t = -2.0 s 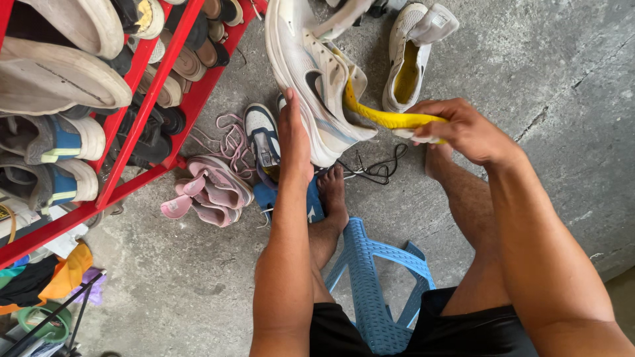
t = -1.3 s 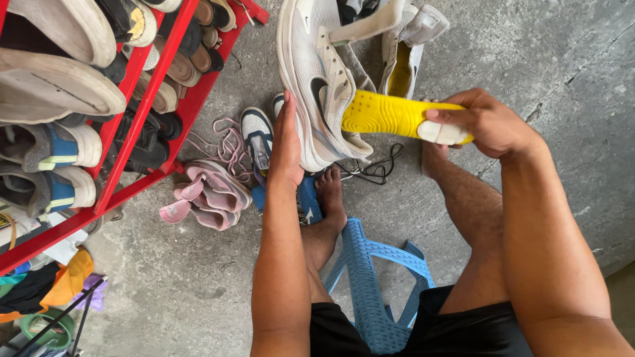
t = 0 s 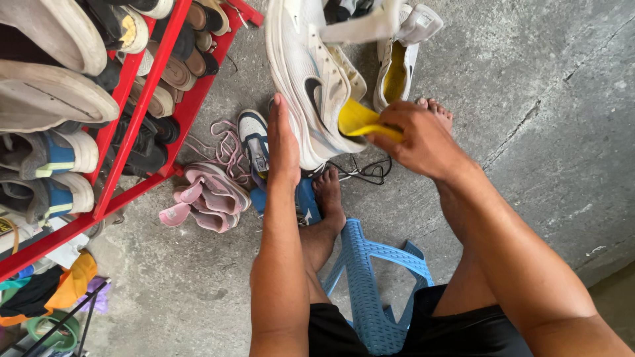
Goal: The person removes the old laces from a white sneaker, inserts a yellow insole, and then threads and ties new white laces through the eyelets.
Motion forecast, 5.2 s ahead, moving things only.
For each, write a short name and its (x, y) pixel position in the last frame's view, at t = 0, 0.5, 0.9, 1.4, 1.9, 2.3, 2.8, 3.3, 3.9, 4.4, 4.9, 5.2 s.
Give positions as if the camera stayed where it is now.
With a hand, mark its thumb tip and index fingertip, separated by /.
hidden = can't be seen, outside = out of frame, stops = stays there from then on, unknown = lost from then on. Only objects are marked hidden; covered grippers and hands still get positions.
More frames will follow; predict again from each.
white Nike sneaker: (314, 77) (345, 88) (355, 92) (374, 95) (350, 90) (336, 90) (361, 98) (330, 89) (330, 88) (333, 89) (325, 78) (318, 81)
yellow insole: (367, 123) (394, 142) (390, 163) (394, 166) (372, 151) (361, 146) hidden hidden (347, 117) (341, 99) (336, 81) (329, 96)
left hand: (277, 100)/(286, 92) (305, 105)/(312, 99) (318, 111)/(322, 104) (339, 116)/(342, 109) (310, 108)/(326, 101) (302, 110)/(322, 102) (319, 111)/(334, 106) (297, 109)/(314, 102) (297, 105)/(322, 100) (292, 92)/(310, 81) (344, 102)/(288, 83) (322, 110)/(277, 85)
right hand: (370, 143)/(376, 127) (380, 158)/(374, 129) (370, 136)/(368, 129) (375, 118)/(379, 99) (375, 164)/(369, 140) (369, 160)/(365, 149) (364, 166)/(359, 163) (342, 172)/(346, 156) (350, 154)/(336, 137) (348, 146)/(345, 141) (350, 139)/(346, 132) (359, 111)/(384, 81)

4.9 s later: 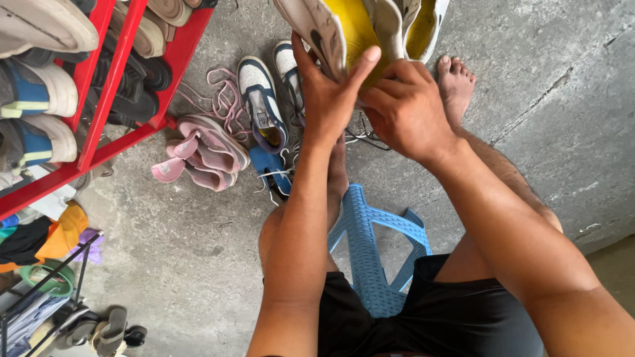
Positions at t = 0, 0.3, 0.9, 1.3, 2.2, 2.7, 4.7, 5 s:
white Nike sneaker: (342, 25) (332, 28) (366, 35) (363, 29) (361, 44) (357, 131) (257, 241) (247, 206)
yellow insole: (354, 30) (345, 49) (372, 88) (362, 80) (364, 101) (356, 188) (301, 237) (278, 212)
left hand: (363, 57)/(297, 30) (334, 66)/(283, 32) (353, 81)/(314, 29) (338, 74)/(318, 33) (360, 76)/(314, 16) (347, 178)/(290, 117) (191, 256)/(224, 189) (175, 231)/(189, 182)
right hand: (366, 103)/(362, 94) (382, 69)/(418, 31) (394, 63)/(413, 17) (407, 77)/(380, 21) (372, 84)/(392, 41) (375, 132)/(396, 82) (303, 235)/(295, 224) (298, 180)/(296, 176)

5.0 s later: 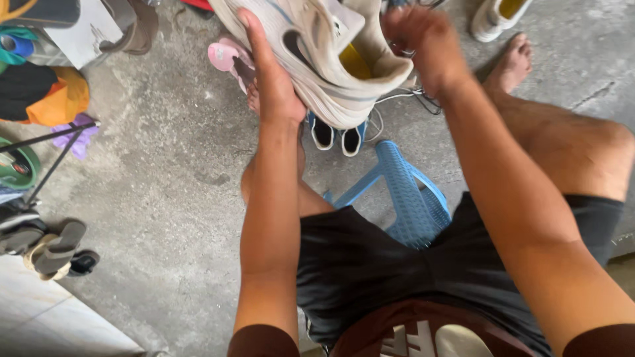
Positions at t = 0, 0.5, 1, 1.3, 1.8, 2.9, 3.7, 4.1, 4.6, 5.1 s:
white Nike sneaker: (322, 45) (303, 36) (315, 30) (309, 39) (371, 106) (422, 211) (372, 240) (348, 248) (288, 261) (283, 253)
yellow insole: (354, 61) (353, 79) (351, 96) (350, 106) (405, 185) (424, 346) (393, 293) (372, 302) (319, 299) (310, 282)
white shoelace: hidden hidden hidden (410, 6) (533, 72) (433, 116) (355, 175) (308, 187) (255, 221) (247, 224)
left hand: (248, 22)/(258, 5) (265, 24)/(262, 17) (281, 19)/(286, 11) (270, 32)/(295, 17) (304, 90)/(358, 49) (432, 243)/(365, 187) (326, 183)/(334, 158) (300, 200)/(297, 172) (250, 237)/(246, 217) (245, 243)/(243, 228)
right hand: (396, 17)/(388, 23) (330, 84)/(333, 85) (356, 62)/(352, 63) (410, 23)/(400, 26) (541, 105)/(525, 95) (433, 135)/(428, 125) (365, 197)/(365, 177) (331, 201)/(324, 190) (270, 223)/(267, 215) (259, 221)/(258, 214)

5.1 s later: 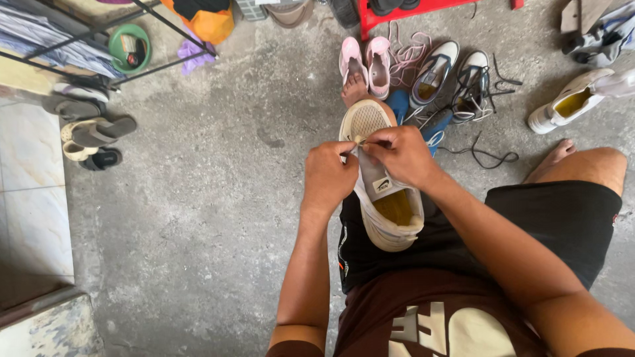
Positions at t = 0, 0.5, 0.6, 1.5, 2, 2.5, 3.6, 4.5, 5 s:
white shoelace: (358, 144) (356, 145) (356, 145) (278, 136) (362, 138) (366, 142) (416, 120) (390, 102) (410, 114)
left hand: (351, 154)/(355, 144) (353, 145)/(353, 147) (352, 144)/(352, 146) (146, 111)/(156, 116) (364, 139)/(363, 124) (357, 146)/(359, 135) (388, 126)/(391, 115) (328, 102)/(323, 89) (386, 125)/(386, 113)
right hand: (368, 147)/(366, 144) (358, 149)/(360, 146) (357, 149)/(361, 145) (371, 147)/(369, 137) (373, 146)/(371, 138) (379, 145)/(374, 132) (453, 126)/(446, 126) (483, 113)/(469, 113) (449, 114)/(441, 119)

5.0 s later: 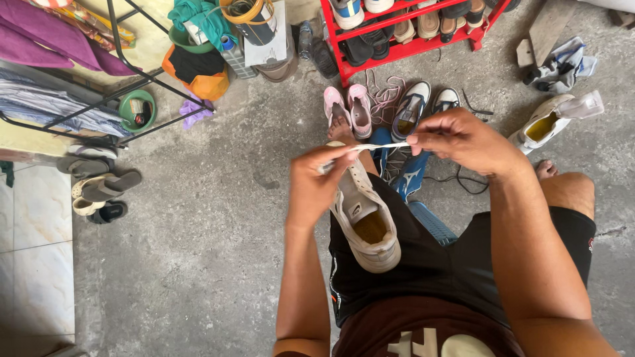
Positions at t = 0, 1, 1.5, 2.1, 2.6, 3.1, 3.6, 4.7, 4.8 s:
white shoelace: (377, 146) (339, 163) (343, 170) (357, 156) (358, 154) stops
left hand: (355, 157)/(355, 146) (337, 169)/(337, 160) (339, 169)/(340, 165) (342, 172)/(343, 173) (348, 167)/(349, 168) (351, 166)/(348, 165) (355, 167)/(352, 165) stops
right hand: (412, 144)/(407, 148) (338, 167)/(345, 166) (347, 164)/(345, 165) (357, 179)/(368, 167) (369, 163)/(370, 167) (370, 163)/(371, 166) stops

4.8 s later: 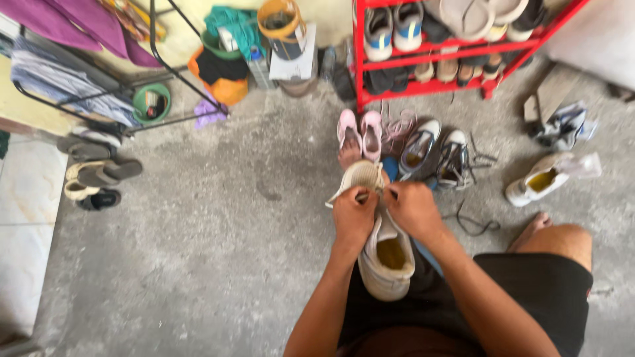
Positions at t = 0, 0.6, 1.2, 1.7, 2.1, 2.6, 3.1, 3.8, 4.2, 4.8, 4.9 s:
white shoelace: (378, 178) (376, 177) (395, 172) (401, 161) (388, 164) (398, 167) (399, 152) (387, 168) (391, 163) (398, 168) (398, 169)
left hand: (374, 192)/(370, 191) (377, 188)/(374, 187) (382, 188)/(381, 180) (391, 190)/(388, 184) (393, 170)/(391, 164) (393, 186)/(392, 178) (391, 171)/(394, 160) (387, 174)/(387, 169) (382, 162)/(386, 155) (386, 182)/(389, 169) (385, 181)/(386, 166)
right hand: (386, 192)/(391, 194) (382, 183)/(381, 183) (410, 151)/(410, 150) (424, 125)/(425, 124) (387, 184)/(384, 180) (415, 150)/(410, 144) (395, 168)/(394, 168) (381, 186)/(385, 178) (380, 182)/(386, 179) (393, 172)/(401, 174) (393, 172)/(402, 174)

